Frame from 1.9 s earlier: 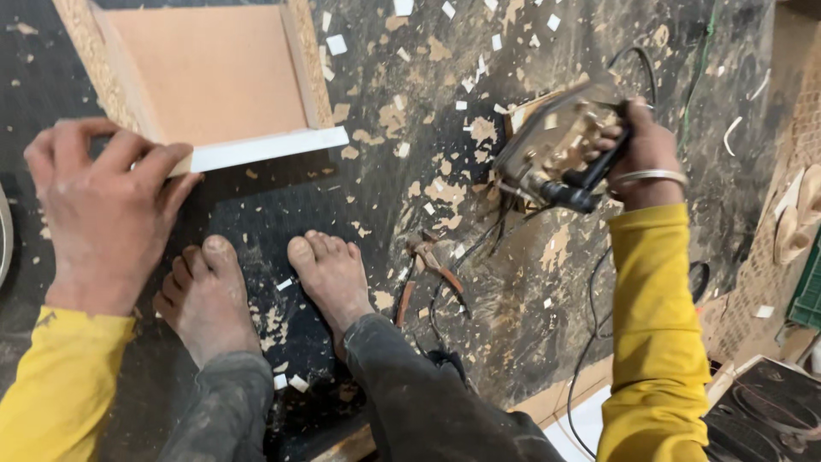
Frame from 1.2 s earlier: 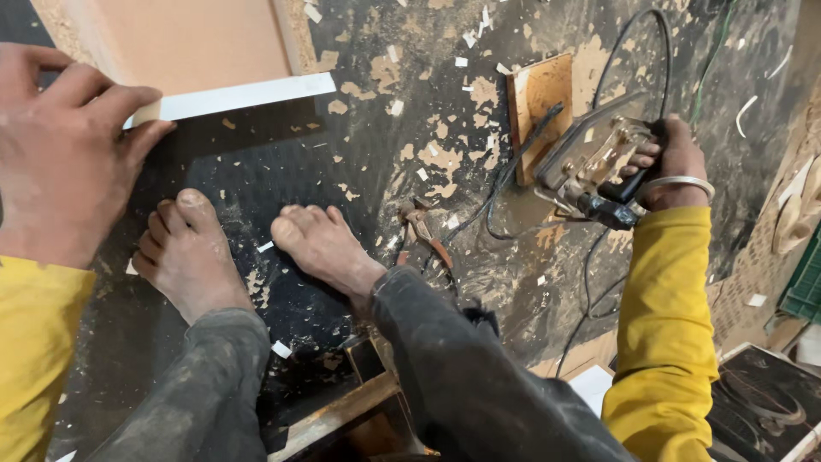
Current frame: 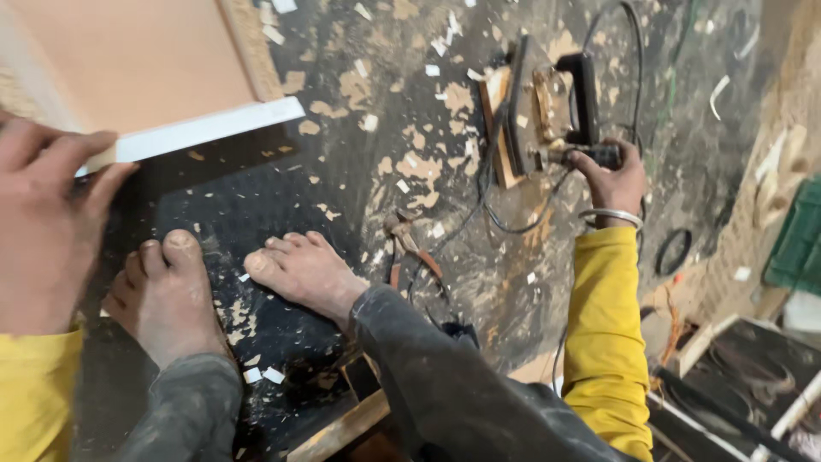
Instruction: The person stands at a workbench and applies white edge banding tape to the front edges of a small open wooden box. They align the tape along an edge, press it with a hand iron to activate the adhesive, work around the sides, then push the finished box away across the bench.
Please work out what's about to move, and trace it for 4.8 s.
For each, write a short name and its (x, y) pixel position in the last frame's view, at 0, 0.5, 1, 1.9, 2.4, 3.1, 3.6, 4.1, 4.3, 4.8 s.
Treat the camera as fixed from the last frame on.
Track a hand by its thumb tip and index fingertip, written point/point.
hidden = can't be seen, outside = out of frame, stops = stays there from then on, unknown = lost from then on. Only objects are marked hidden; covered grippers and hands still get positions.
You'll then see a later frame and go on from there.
small open wooden box: (148, 64) (133, 56) (151, 46) (163, 46) (165, 52) (173, 55) (172, 52) (176, 55) (182, 57) (214, 68)
small white tape offcut: hidden hidden hidden hidden hidden (311, 109) (315, 111) (360, 117) (383, 123) hidden
left hand: (122, 185)/(112, 158) (120, 183)/(105, 153) (155, 166)/(136, 138) (122, 44)/outside (33, 44)/outside (101, 36)/(56, 14) (111, 38)/(84, 35) (112, 42)/(86, 35) (77, 50)/(50, 29) outside/(9, 34)
right hand: (267, 276)/(258, 257) (270, 273)/(264, 257) (276, 241)/(273, 220) (204, 63)/outside (273, 43)/outside (317, 110)/(315, 112) (314, 109)/(327, 109) (354, 116)/(366, 117) (400, 91)/(410, 104) (333, 88)/(338, 85)

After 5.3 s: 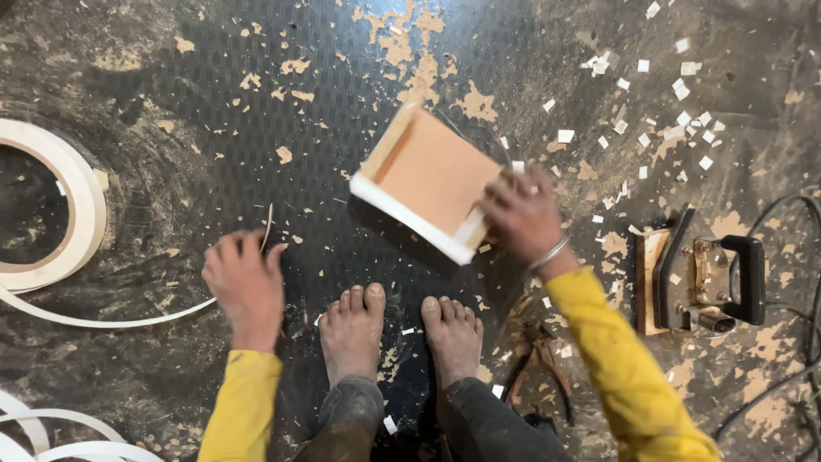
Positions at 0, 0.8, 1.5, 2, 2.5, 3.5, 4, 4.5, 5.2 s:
small open wooden box: (430, 182) (414, 176) stops
old hand iron with black handle: (706, 275) (706, 275) (706, 275) (706, 275) (660, 283) (482, 258) (449, 245) (422, 244) (467, 243)
long white edge banding strip: (205, 305) (325, 240) (313, 254) (324, 254) (317, 254) (278, 256) (266, 255) (260, 237) (260, 243)
left hand: (277, 243)/(260, 227) (445, 244)/(448, 235) (425, 262)/(422, 238) (416, 258)/(417, 240) (413, 264)/(421, 241) (408, 256)/(403, 240) (378, 258)/(377, 244) (379, 243)/(373, 238) (380, 245)/(377, 239)
right hand: (489, 215)/(476, 202) (462, 255)/(468, 234) (463, 257)/(464, 238) (437, 305)/(435, 285) (568, 274)/(575, 255) (474, 252)/(507, 246) (433, 244)/(466, 234) (406, 237)/(442, 233) (460, 232)/(488, 222)

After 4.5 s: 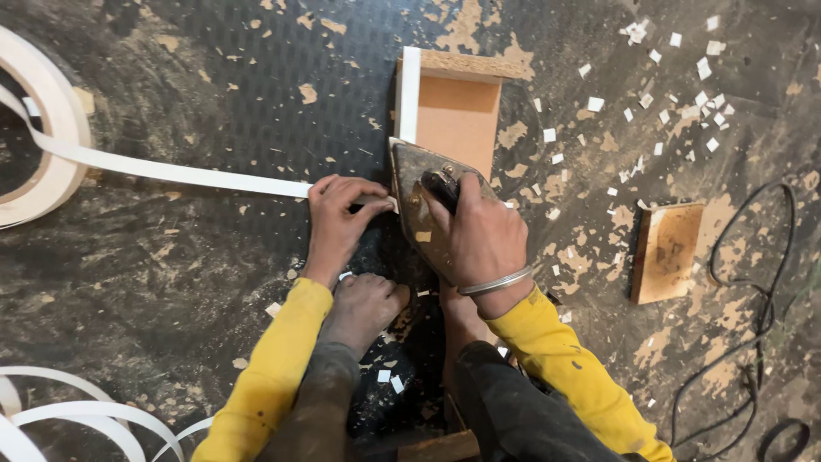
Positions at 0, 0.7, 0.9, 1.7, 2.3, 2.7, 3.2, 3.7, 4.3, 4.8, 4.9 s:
small open wooden box: (449, 118) (449, 118) (449, 118) (449, 118) (449, 118) (449, 118) (449, 118) (449, 118) (443, 137) (434, 133) (431, 130)
old hand iron with black handle: (439, 205) (476, 209) (500, 212) (414, 203) (464, 205) (617, 252) (683, 274) (697, 281) stops
long white edge banding strip: (269, 186) (267, 193) (265, 188) (227, 202) (230, 198) (281, 203) (272, 199) (296, 196) (330, 187) stops
left hand: (389, 203)/(382, 197) (389, 205)/(385, 198) (394, 204)/(387, 198) (327, 209)/(321, 200) (327, 203)/(327, 175) (388, 224)/(392, 197) (386, 212)/(387, 197) (384, 202)/(382, 182) (391, 129)/(364, 93) (365, 111)/(355, 97) (363, 110)/(353, 99)
right hand: (427, 197)/(463, 195) (479, 196)/(507, 187) (505, 196)/(534, 193) (372, 220)/(407, 213) (425, 216)/(451, 203) (422, 284)/(421, 267) (433, 266)/(433, 245) (422, 207)/(428, 200) (411, 185)/(415, 186) (402, 148)/(427, 129) (408, 150)/(433, 130)

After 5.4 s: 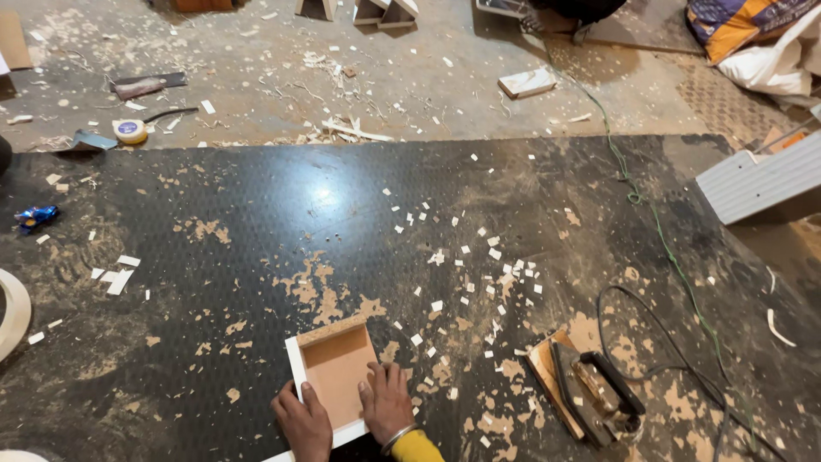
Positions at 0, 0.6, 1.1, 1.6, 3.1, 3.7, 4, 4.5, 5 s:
long white edge banding strip: (280, 457) (280, 457) (280, 457) outside outside hidden hidden hidden hidden
left hand: (306, 381)/(292, 378) (278, 393)/(296, 377) (280, 371)/(301, 360) (321, 431)/(314, 427) (315, 408)/(310, 409) (290, 395)/(268, 388) (322, 362)/(296, 359) (333, 361)/(296, 363) (317, 370)/(307, 362)
right hand: (364, 384)/(372, 363) (392, 368)/(383, 353) (382, 361)/(371, 350) (351, 455)/(326, 433) (340, 443)/(314, 414) (347, 411)/(342, 389) (340, 391)/(344, 363) (367, 382)/(367, 359) (379, 381)/(374, 366)

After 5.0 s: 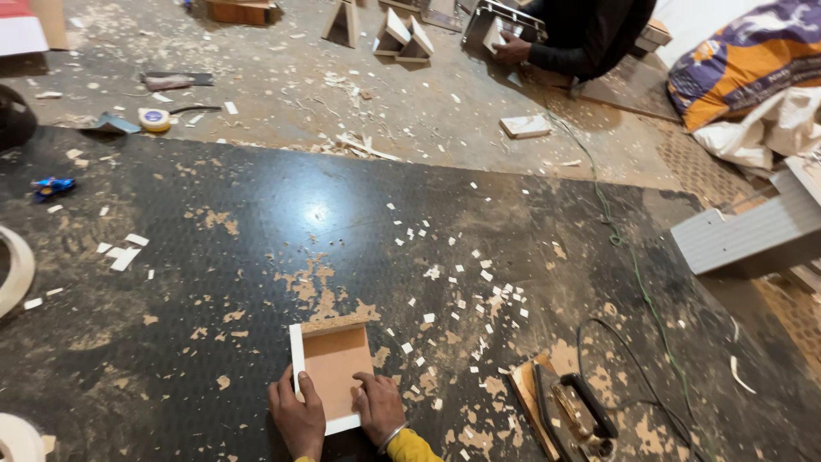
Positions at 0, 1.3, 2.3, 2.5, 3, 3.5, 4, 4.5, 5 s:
small open wooden box: (333, 373) (337, 412) (295, 387) stops
old hand iron with black handle: (572, 413) (572, 413) (572, 413) (572, 413) (572, 413) (572, 413) (572, 413) (582, 414) (444, 452)
left hand: (302, 373)/(292, 365) outside (366, 419)/(360, 417) (361, 429)/(352, 426) (342, 460)/(338, 449) outside/(330, 458) outside/(322, 457) outside/(323, 461) outside/(326, 460)
right hand: (361, 391)/(357, 375) (396, 426)/(383, 420) (381, 430)/(370, 404) (369, 444)/(364, 417) (371, 442)/(371, 425) (360, 455)/(357, 440) outside outside (440, 447)/(449, 418)

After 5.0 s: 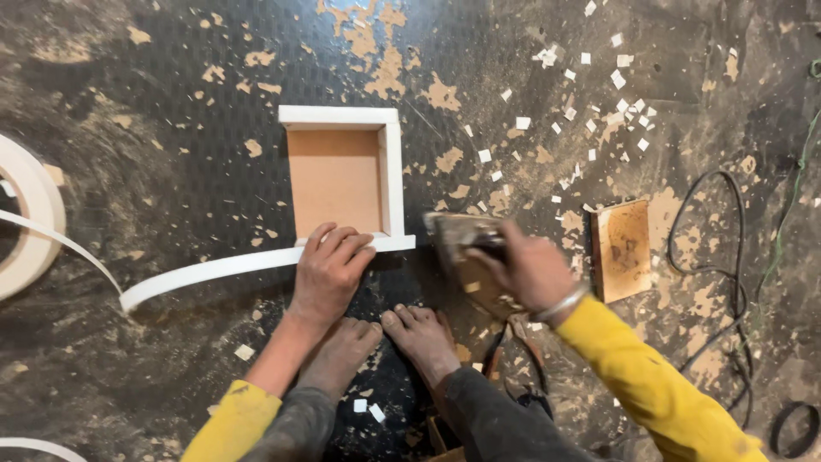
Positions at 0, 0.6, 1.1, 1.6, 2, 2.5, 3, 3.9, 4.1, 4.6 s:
old hand iron with black handle: (480, 261) (447, 253) (423, 251) (383, 250) (368, 246) (371, 239) (409, 243) (379, 244) (362, 244) (358, 242)
long white edge banding strip: (244, 263) (236, 267) (204, 266) (190, 274) (197, 278) (204, 282) (198, 290) (192, 261) (189, 273) (183, 275)
left hand: (362, 260)/(368, 250) (358, 257)/(361, 249) (317, 259)/(315, 255) (310, 260)/(305, 252) (298, 257)/(295, 250) (305, 256)/(303, 247) (320, 247)/(303, 245) (314, 245)/(299, 240) (309, 247)/(281, 246) (298, 246)/(277, 243)
right hand: (484, 262)/(500, 237) (423, 255)/(449, 231) (392, 252)/(423, 231) (339, 248)/(375, 237) (320, 246)/(357, 233) (334, 247)/(369, 228) (379, 244)/(415, 227) (341, 247)/(375, 232) (316, 241)/(352, 230) (316, 243)/(347, 237)

